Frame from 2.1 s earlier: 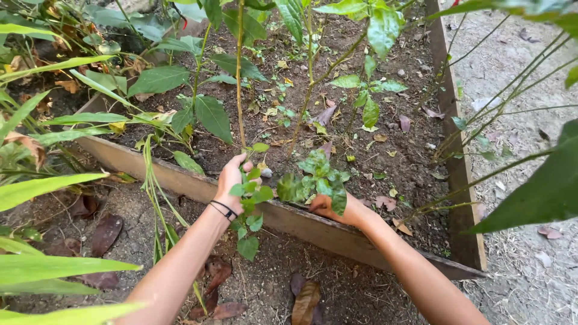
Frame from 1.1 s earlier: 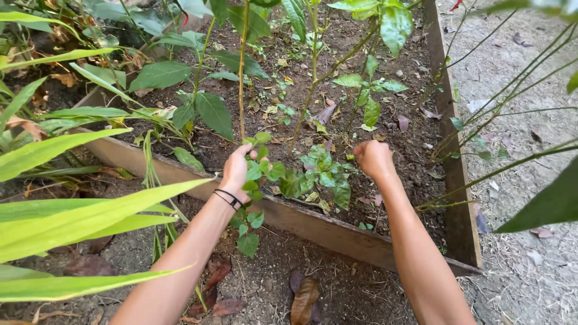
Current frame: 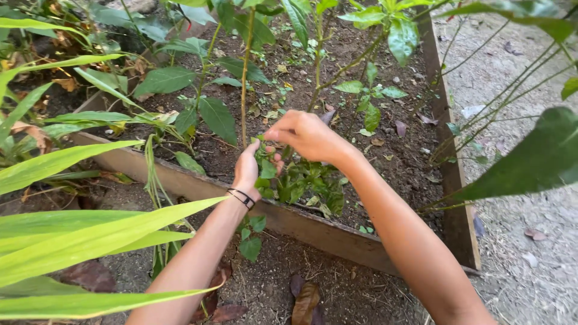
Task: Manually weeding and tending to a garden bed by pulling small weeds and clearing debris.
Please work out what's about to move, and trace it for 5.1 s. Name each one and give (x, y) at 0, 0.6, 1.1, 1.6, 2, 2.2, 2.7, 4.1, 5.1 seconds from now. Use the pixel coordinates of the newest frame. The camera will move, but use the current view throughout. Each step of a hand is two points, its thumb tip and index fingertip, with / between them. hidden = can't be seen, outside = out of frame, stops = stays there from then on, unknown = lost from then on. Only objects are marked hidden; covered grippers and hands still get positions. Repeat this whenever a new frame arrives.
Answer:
bunch of leafy green weeds: (266, 170) (263, 175) (264, 175) (264, 175) (264, 175) (264, 171) (262, 175) (263, 181) (254, 186)
left hand: (256, 140)/(270, 149) (250, 143)/(260, 153) (251, 144)/(260, 154) (253, 145)/(263, 155) (254, 145)/(264, 156) (255, 145)/(265, 157) (250, 146)/(271, 152) (256, 144)/(257, 159) (247, 138)/(250, 157)
right hand: (275, 135)/(270, 132) (358, 178)/(362, 172) (361, 165)/(362, 167) (359, 174)/(353, 166) (351, 173)/(356, 173) (345, 151)/(346, 154) (266, 153)/(263, 149) (358, 203)/(359, 205) (304, 163)/(294, 160)

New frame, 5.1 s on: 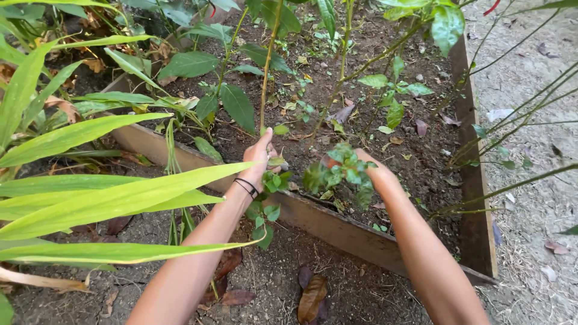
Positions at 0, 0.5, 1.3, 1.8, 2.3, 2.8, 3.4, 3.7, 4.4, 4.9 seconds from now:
bunch of leafy green weeds: (275, 177) (274, 178) (275, 179) (264, 279) (316, 308) (320, 313) (320, 313) (320, 313) hidden hidden
left hand: (269, 129)/(271, 148) (270, 130)/(271, 150) (268, 133)/(270, 151) (303, 245)/(292, 261) (331, 296)/(312, 295) (344, 279)/(332, 282) (295, 162)/(290, 163) (297, 156)/(288, 162) (285, 157)/(278, 155) (281, 153)/(276, 156)
right hand: (325, 158)/(315, 155) (325, 199)/(316, 188) (356, 182)/(358, 180) (317, 293)/(321, 290) (342, 285)/(338, 286) (339, 186)/(339, 185) (362, 234)/(355, 236) (373, 217)/(378, 218) (286, 138)/(283, 132) (289, 132)/(292, 134)

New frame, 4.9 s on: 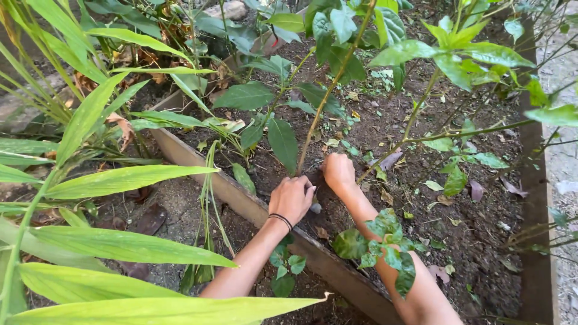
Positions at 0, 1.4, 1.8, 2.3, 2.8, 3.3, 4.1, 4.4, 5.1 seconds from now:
small round-leaved weed sprig: (349, 148) (349, 148) (349, 148) (340, 157) (346, 156) (386, 140) (361, 160) (362, 156) (377, 136)
left hand: (313, 188)/(307, 190) (318, 193)/(313, 190) (316, 187)/(316, 185) (314, 190)/(308, 200) (317, 186)/(309, 197) (318, 192)/(319, 192) (322, 195)/(319, 193) (320, 194)/(318, 193) (326, 195)/(319, 196)
right hand: (323, 164)/(326, 167) (318, 190)/(326, 198) (375, 187)/(371, 189) (347, 161)/(350, 162) (356, 164)/(353, 162) (378, 142)/(380, 142) (371, 163)/(373, 165) (373, 161)/(372, 164) (370, 145)/(370, 140)

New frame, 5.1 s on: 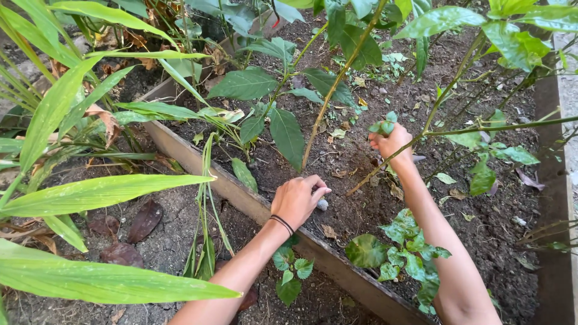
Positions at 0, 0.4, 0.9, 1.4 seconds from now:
small round-leaved weed sprig: (384, 125) (352, 139) (369, 137) (383, 177)
right hand: (375, 134)/(375, 129) (352, 148)/(354, 139) (362, 145)/(364, 144) (383, 193)/(389, 195)

